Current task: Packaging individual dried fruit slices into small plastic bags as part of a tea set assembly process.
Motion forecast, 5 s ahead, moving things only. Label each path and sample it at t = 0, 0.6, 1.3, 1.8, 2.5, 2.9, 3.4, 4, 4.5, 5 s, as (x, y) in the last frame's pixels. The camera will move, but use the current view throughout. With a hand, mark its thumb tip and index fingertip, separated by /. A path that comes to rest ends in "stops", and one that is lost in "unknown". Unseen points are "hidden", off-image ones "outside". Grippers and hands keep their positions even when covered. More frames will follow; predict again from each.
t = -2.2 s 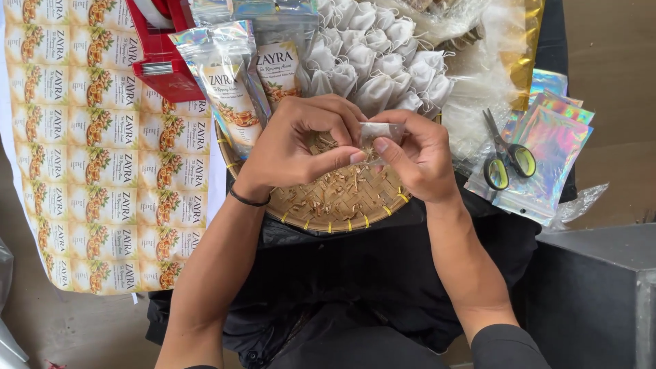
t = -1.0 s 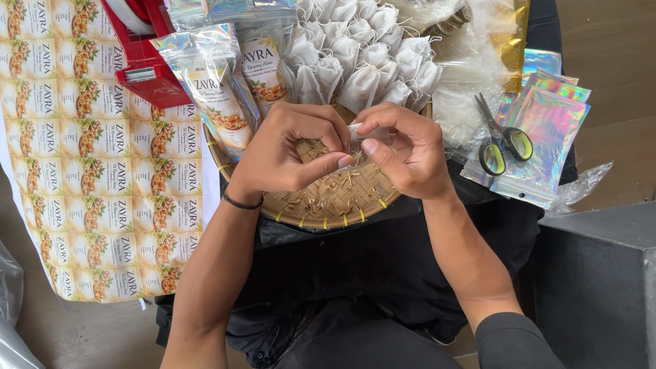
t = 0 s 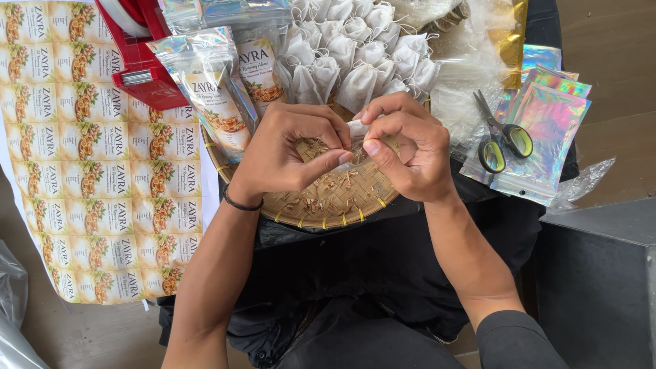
left hand: (351, 152)/(336, 163) (349, 147)/(343, 154) (348, 153)/(351, 153) (347, 157)/(352, 150) (348, 154)/(349, 151) (351, 151)/(348, 153) (346, 142)/(339, 155) (338, 145)/(335, 157) (338, 142)/(334, 153) (338, 139)/(332, 152)
right hand: (366, 139)/(368, 145) (365, 151)/(367, 157) (366, 162)/(367, 167) (391, 161)/(392, 166) (380, 151)/(397, 151) (380, 151)/(398, 153) (376, 130)/(387, 138) (374, 131)/(383, 138) (381, 132)/(389, 136) (381, 130)/(390, 134)

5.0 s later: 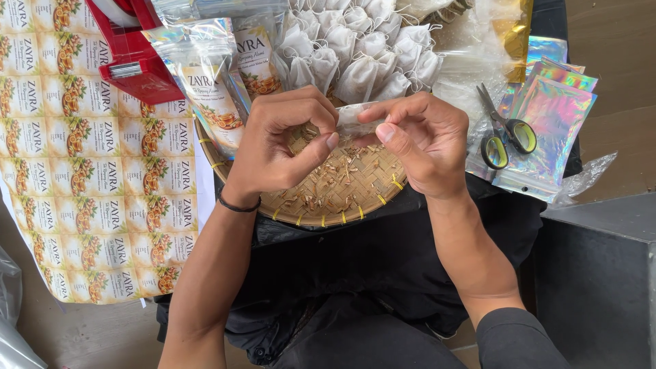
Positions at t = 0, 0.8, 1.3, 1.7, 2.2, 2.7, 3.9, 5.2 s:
left hand: (338, 135)/(332, 148) (332, 132)/(327, 147) (331, 134)/(323, 146) (328, 134)/(321, 148) (328, 136)/(319, 150) (329, 139)/(317, 153) (327, 141)/(313, 156) (327, 144)/(311, 157)
right hand: (382, 125)/(392, 129) (370, 122)/(380, 127) (369, 125)/(379, 127) (365, 126)/(374, 129) (364, 125)/(370, 128) (362, 125)/(367, 127) stops

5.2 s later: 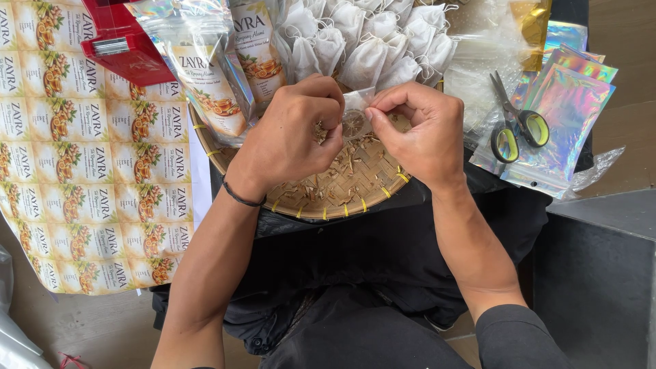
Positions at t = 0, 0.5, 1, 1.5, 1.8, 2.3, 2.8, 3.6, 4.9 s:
small clear plastic bag with dried citrus slice: (356, 113) (355, 114) (355, 116) (358, 118) (361, 121) (362, 123) (364, 116) (364, 110) (381, 109)
left hand: (336, 133)/(318, 146) (334, 131)/(317, 148) (334, 132)/(316, 146) (333, 131)/(319, 147) (335, 137)/(320, 140) (336, 141)/(318, 144) (341, 135)/(328, 141) (343, 118)/(330, 124) (336, 110)/(327, 116)
right hand: (370, 112)/(374, 116) (369, 114)/(378, 113) (373, 116)/(378, 99) (383, 106)/(380, 96) (380, 119)/(385, 98) (379, 128)/(380, 119) (385, 124)/(392, 117) (391, 123)/(402, 115) (412, 115)/(421, 107)

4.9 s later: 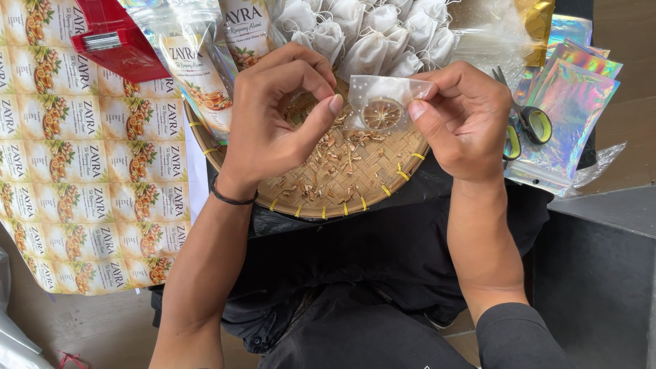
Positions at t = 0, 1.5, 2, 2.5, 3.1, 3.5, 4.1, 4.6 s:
small clear plastic bag with dried citrus slice: (384, 104) (366, 126) (370, 127) (359, 132) (357, 126) (359, 127) (359, 128) (369, 124)
left hand: (338, 105)/(329, 111) (352, 132)/(345, 127) (340, 138)/(343, 129) (357, 139)/(345, 128) (354, 128)/(346, 124) (355, 130)/(344, 123) (355, 133)/(344, 123) (353, 125)/(344, 124)
right hand: (417, 110)/(426, 102) (401, 127)/(405, 118) (405, 125)/(409, 118) (390, 132)/(394, 125) (402, 124)/(409, 117) (395, 126)/(398, 118) (391, 128)/(396, 123) (402, 122)/(407, 120)

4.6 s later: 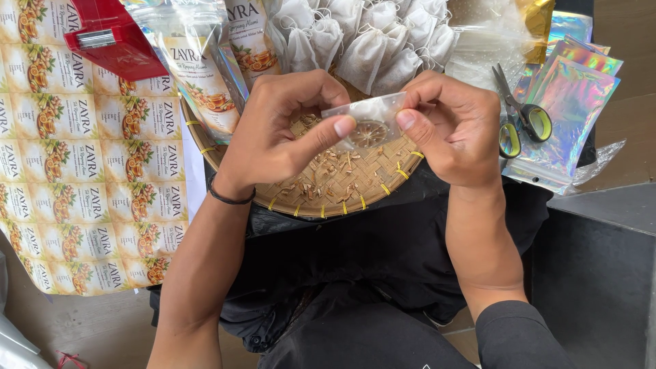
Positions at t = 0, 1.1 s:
right hand: (400, 120)/(405, 118) (390, 127)/(394, 108)

